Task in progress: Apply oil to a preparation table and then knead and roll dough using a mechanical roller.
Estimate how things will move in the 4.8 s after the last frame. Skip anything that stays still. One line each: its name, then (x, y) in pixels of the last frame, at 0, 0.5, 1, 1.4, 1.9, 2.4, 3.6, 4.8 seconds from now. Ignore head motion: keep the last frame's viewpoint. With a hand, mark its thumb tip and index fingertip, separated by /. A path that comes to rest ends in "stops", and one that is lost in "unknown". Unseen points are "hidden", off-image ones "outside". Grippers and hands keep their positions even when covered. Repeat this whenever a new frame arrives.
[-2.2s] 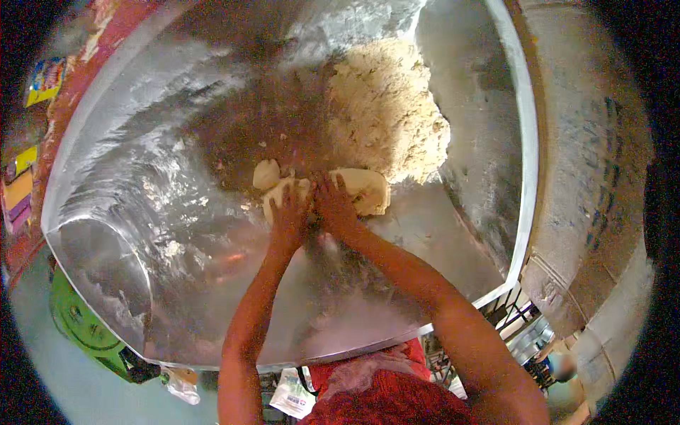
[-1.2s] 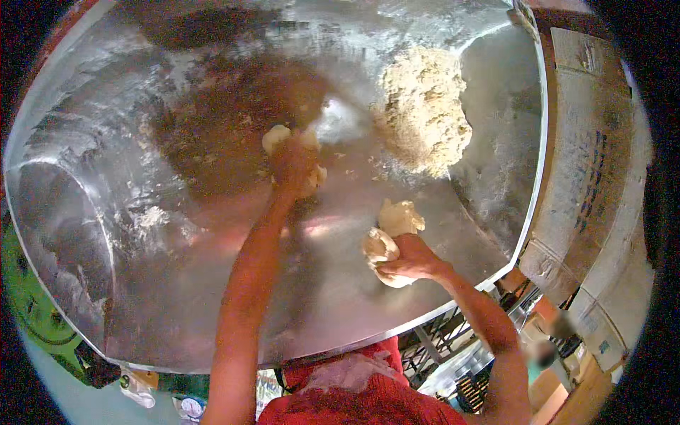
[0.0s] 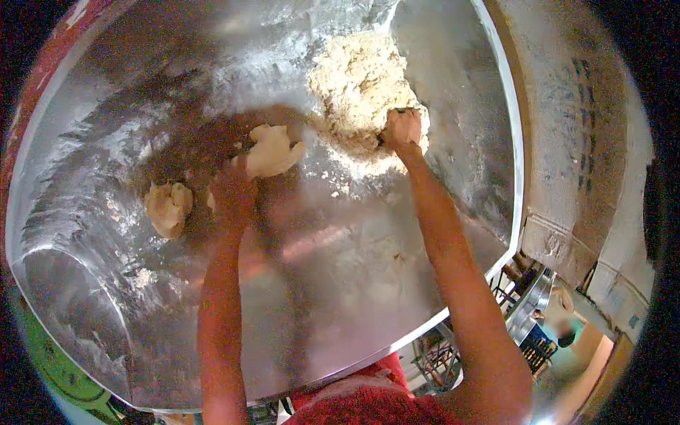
large smooth dough piece: (260, 159) (227, 186) (228, 180) (231, 180) (253, 214) (251, 210) (229, 247) (236, 225)
crumbly dough mass: (363, 101) (369, 108) (364, 109) (355, 129) (341, 133) (337, 129) (337, 129) (358, 133)
left hand: (257, 181)/(242, 156) (228, 207)/(207, 197) (224, 201)/(201, 183) (231, 200)/(211, 182) (250, 229)/(243, 217) (261, 235)/(233, 209) (237, 261)/(226, 240) (239, 232)/(216, 211)
right hand: (391, 131)/(396, 124) (374, 113)/(386, 78) (376, 120)/(384, 93) (426, 120)/(431, 98) (355, 192)/(359, 171) (241, 188)/(243, 150) (319, 160)/(315, 132) (433, 127)/(433, 116)

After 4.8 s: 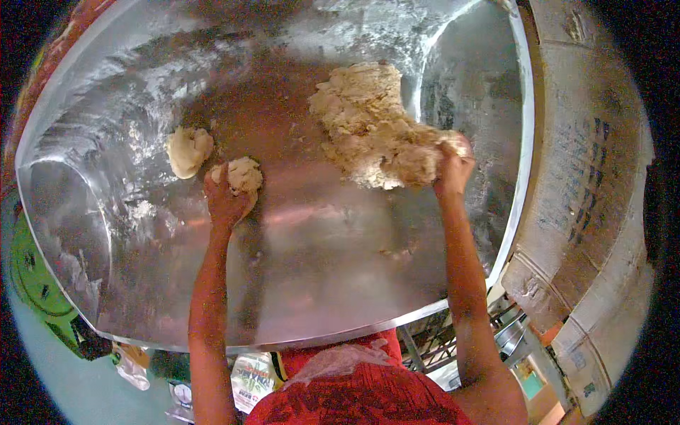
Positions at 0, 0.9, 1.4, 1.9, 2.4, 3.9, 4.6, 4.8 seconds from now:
large smooth dough piece: (238, 183) (259, 180) (248, 166) (272, 233) (218, 325) (186, 415) (193, 398) (191, 399)
crumbly dough mass: (374, 127) (351, 120) stops
left hand: (240, 190)/(223, 165) (234, 200)/(216, 167) (201, 191)/(183, 167) (183, 362)/(181, 319) (211, 400)/(205, 384) outside/(182, 424) (186, 410)/(190, 407) (187, 411)/(191, 410)
right hand: (444, 139)/(447, 129) (228, 200)/(218, 166) (213, 190)/(206, 157) unknown

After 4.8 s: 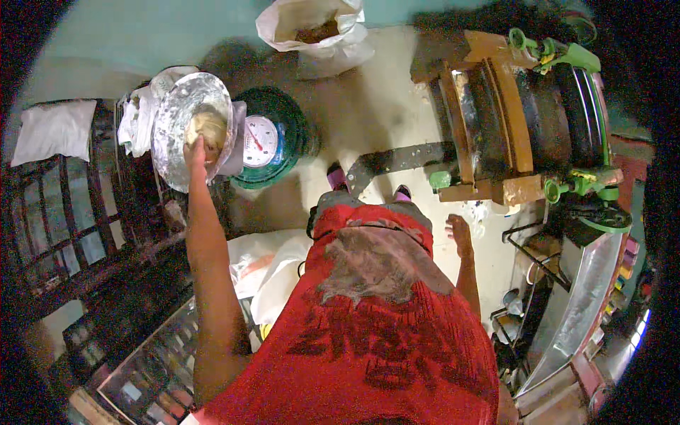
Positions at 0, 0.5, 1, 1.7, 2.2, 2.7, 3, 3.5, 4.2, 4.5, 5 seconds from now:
large smooth dough piece: (207, 133) (190, 128) (216, 132) (184, 112) (485, 124) (570, 124) (570, 135) (563, 128) (531, 128) (509, 157) (525, 136)
left hand: (200, 134)/(191, 139) (198, 139)/(187, 142) (212, 129)/(204, 127) (172, 114)/(182, 106) (525, 120)/(523, 97) (550, 111)/(551, 123) (556, 100)/(566, 109) (550, 103)/(559, 112) (544, 84)/(545, 82) (556, 55)/(571, 47) (560, 59)/(569, 61)
right hand: (454, 219)/(450, 216) (463, 253)/(461, 253) (436, 243)/(434, 240) (438, 143)/(436, 141) (546, 132)/(526, 121) (594, 114)/(605, 115) (590, 91)/(599, 98) (536, 129)/(534, 136) (566, 124)/(555, 122) (537, 153)/(528, 147) (546, 135)/(534, 130)

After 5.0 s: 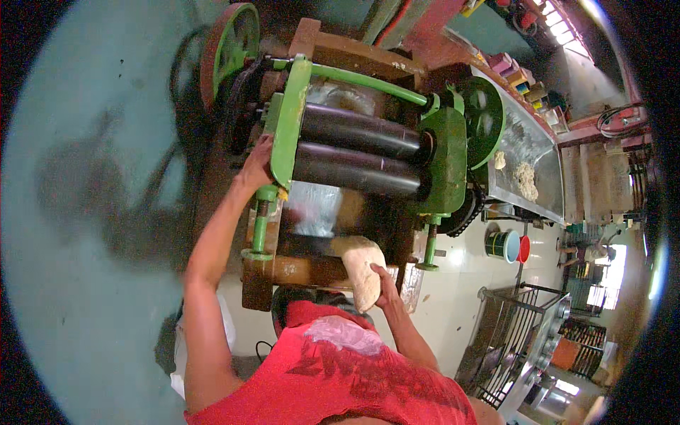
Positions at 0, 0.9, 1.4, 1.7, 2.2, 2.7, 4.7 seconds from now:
large smooth dough piece: (363, 272) (375, 171) (367, 143) (367, 143) (361, 189) (363, 151) (346, 201)
left hand: (283, 165)/(289, 148) (355, 178)/(370, 173) (345, 176)/(350, 167) (340, 183)/(338, 174) (332, 182)/(351, 171) (326, 185)/(336, 177) (325, 198)/(335, 187)
right hand: (374, 265)/(362, 263) (404, 164)/(384, 162) (407, 253)/(415, 245) (413, 259)/(424, 250) (417, 262)/(423, 257) stops

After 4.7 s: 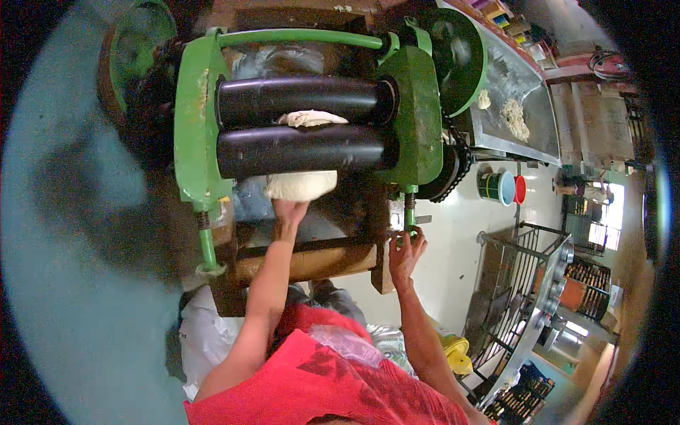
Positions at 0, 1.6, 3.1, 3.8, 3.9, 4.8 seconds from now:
large smooth dough piece: (302, 181) (310, 212) (309, 185) hidden hidden hidden
left hand: (280, 180)/(288, 166) (284, 206)/(305, 192) (278, 172)/(289, 161) (336, 151)/(347, 141) (336, 140)/(346, 131) (297, 157)/(291, 160)
right hand: (397, 239)/(402, 234) (399, 241)/(403, 237) (397, 235)/(400, 231) (399, 243)/(401, 238) (397, 241)/(398, 237) (385, 245)/(388, 239)

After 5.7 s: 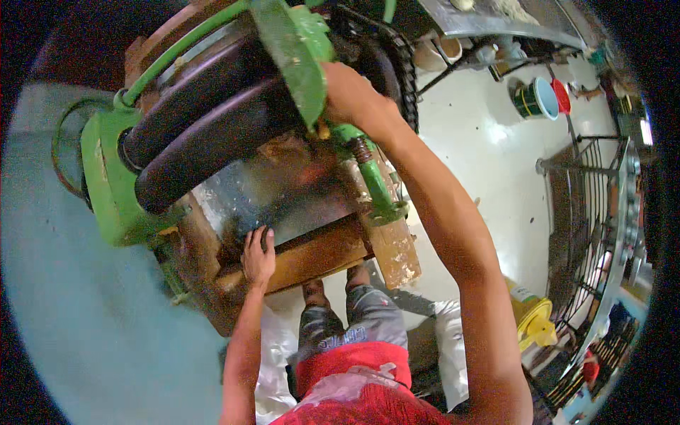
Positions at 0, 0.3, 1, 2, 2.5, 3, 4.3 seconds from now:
left hand: (270, 234)/(261, 227) (271, 234)/(263, 230) (283, 233)/(277, 231) (286, 239)/(280, 235) (282, 240)/(277, 233) (286, 241)/(276, 237) (282, 233)/(276, 230)
right hand: (313, 100)/(306, 79) (345, 187)/(347, 174) (215, 192)/(215, 186) (185, 184)/(184, 177) (190, 169)/(182, 170) (219, 185)/(218, 181) (301, 166)/(298, 160)

